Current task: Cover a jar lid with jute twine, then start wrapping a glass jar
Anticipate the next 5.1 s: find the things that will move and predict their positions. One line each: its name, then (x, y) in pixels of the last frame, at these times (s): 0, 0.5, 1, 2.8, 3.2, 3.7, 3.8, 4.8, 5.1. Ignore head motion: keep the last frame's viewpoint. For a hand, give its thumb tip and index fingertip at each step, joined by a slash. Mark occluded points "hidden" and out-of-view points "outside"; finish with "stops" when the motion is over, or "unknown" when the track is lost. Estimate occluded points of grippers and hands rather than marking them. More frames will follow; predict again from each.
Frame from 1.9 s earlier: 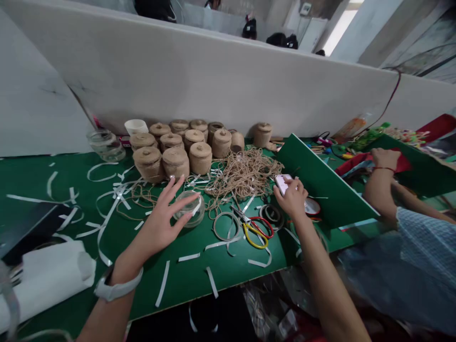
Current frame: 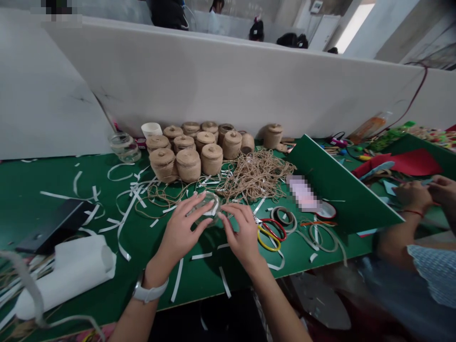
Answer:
clear glass jar: (207, 208) (208, 207) (207, 208) (204, 199) (199, 191) (213, 197) (215, 197) (221, 195) (221, 197)
white tape backing strip: (212, 212) (210, 212) (208, 212) hidden (185, 189) (194, 210) (195, 210) (214, 220) (215, 221)
left hand: (210, 218)/(215, 203) (211, 219)/(214, 203) (205, 216)/(215, 202) (207, 208)/(195, 182) (190, 195)/(178, 181) (206, 208)/(198, 203) (208, 208)/(199, 202) (209, 212)/(204, 219) (210, 213)/(205, 221)
right hand: (224, 215)/(220, 211) (221, 217)/(215, 213) (212, 223)/(209, 220) (204, 217)/(213, 185) (203, 205)/(221, 182) (226, 191)/(234, 177) (228, 191)/(240, 178) (222, 190)/(234, 176) (221, 191)/(233, 177)

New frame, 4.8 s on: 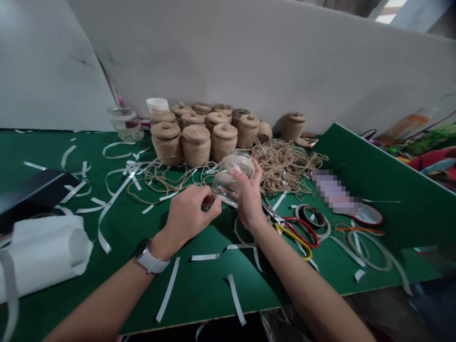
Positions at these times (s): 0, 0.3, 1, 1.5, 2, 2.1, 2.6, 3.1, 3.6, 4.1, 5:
clear glass jar: (233, 178) (233, 180) (234, 180) (233, 180) (234, 178) (235, 178) (237, 179) (237, 177) (243, 176) stops
right hand: (236, 169)/(250, 158) (235, 170)/(249, 159) (234, 172)/(253, 159) (236, 171)/(251, 160) (237, 169)/(251, 160) (240, 168)/(254, 159) (238, 174)/(261, 155) (235, 175)/(265, 154) (246, 172)/(271, 155) stops

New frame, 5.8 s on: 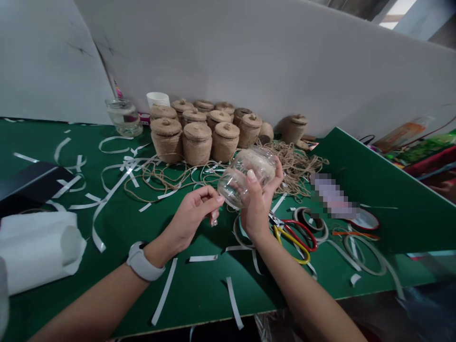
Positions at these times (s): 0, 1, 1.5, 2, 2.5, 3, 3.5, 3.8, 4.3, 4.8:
white tape backing strip: (229, 202) (229, 203) (228, 204) (229, 203) (230, 203) (228, 203) (229, 204) (228, 204) (228, 204) (219, 205)
left hand: (228, 197)/(218, 206) (227, 199)/(216, 209) (229, 199)/(216, 209) (228, 199)/(216, 209) (230, 198)/(218, 208) (221, 189)/(219, 209) (227, 199)/(215, 212) (228, 201)/(216, 211) (228, 200)/(215, 211) (217, 206)/(213, 211)
right hand: (250, 175)/(275, 157) (250, 175)/(277, 155) (252, 175)/(278, 155) (252, 175)/(277, 156) (254, 174)/(276, 158) (252, 176)/(275, 158) (251, 176)/(275, 157) (251, 177)/(274, 158) (250, 177)/(275, 158) (237, 181)/(274, 155)

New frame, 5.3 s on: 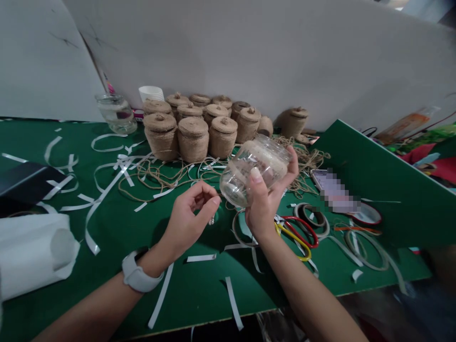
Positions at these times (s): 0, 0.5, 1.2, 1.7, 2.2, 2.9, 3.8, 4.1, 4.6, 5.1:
clear glass jar: (254, 172) (251, 172) (245, 175) (246, 173) (296, 152) (214, 213) (203, 237) (203, 236) (197, 242) (197, 239)
white tape backing strip: (225, 199) (223, 203) (220, 202) (231, 194) (223, 165) hidden hidden hidden hidden hidden
tangled jute twine: (303, 165) (303, 165) (303, 165) (303, 165) (303, 165) (303, 165) (303, 165) (303, 165) (278, 167) (287, 168)
left hand: (221, 198)/(217, 204) (219, 201)/(219, 203) (214, 202)/(210, 208) (223, 191)/(217, 200) (183, 171)/(166, 187) (196, 257)/(203, 179) (200, 264)/(201, 190) (200, 259)/(204, 199) (187, 268)/(201, 212) (185, 259)/(200, 207)
right hand: (255, 172)/(292, 145) (237, 181)/(286, 149) (242, 177)/(280, 149) (257, 163)/(265, 152) (329, 145)/(308, 139) (226, 198)/(190, 216) (207, 192)/(206, 179) (210, 205)/(211, 202) (255, 195)/(256, 198) (232, 208)/(223, 206)

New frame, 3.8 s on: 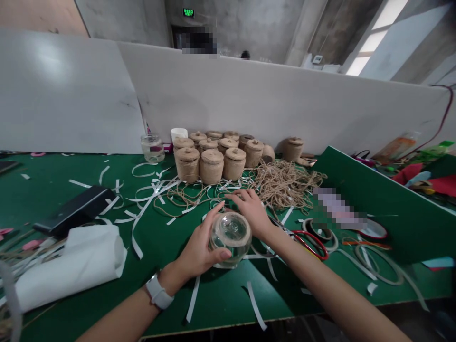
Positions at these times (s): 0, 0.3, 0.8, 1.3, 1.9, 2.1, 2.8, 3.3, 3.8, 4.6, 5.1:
clear glass jar: (230, 238) (230, 238) (227, 241) (226, 240) (224, 235) (225, 234) (226, 235) (226, 233) (226, 231) (227, 222) (226, 214)
left hand: (232, 254)/(224, 204) (232, 251)/(227, 210) (223, 257)/(226, 221) (221, 251)/(225, 217) (221, 244)/(223, 213) (220, 243)/(224, 214) (223, 242)/(225, 214) (223, 241)/(226, 214) (224, 236)/(222, 205) (233, 230)/(231, 207) (233, 231)/(235, 210)
right hand: (227, 207)/(225, 196) (229, 219)/(229, 216) (268, 208)/(269, 211) (249, 219)/(241, 219) (255, 215)/(251, 215) (256, 209)/(255, 212) unknown

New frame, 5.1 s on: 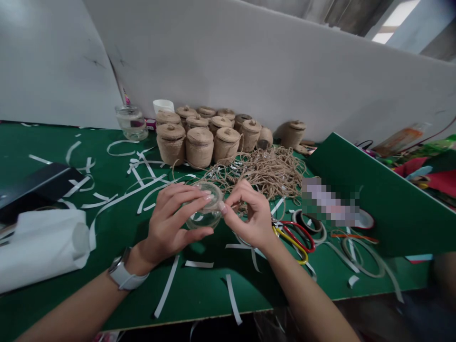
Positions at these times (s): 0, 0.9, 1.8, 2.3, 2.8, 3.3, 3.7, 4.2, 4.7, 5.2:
clear glass jar: (204, 206) (204, 206) (207, 203) (208, 201) (210, 199) (209, 196) (209, 196) (210, 195) stops
left hand: (211, 226)/(214, 203) (202, 204)/(206, 197) (216, 217)/(219, 200) (210, 214)/(222, 201) (215, 213)/(219, 199) (209, 213)/(224, 191) (216, 213)/(225, 188) (211, 211)/(220, 188) (209, 209)/(219, 188) (208, 207)/(219, 187)
right hand: (221, 205)/(229, 216) (221, 198)/(229, 207) (228, 191)/(228, 189) (227, 192)/(228, 185) (231, 189)/(231, 184) (231, 189)/(230, 186) (230, 187)/(231, 185) (230, 188)/(232, 185) (228, 195)/(227, 192) (229, 192)/(230, 186)

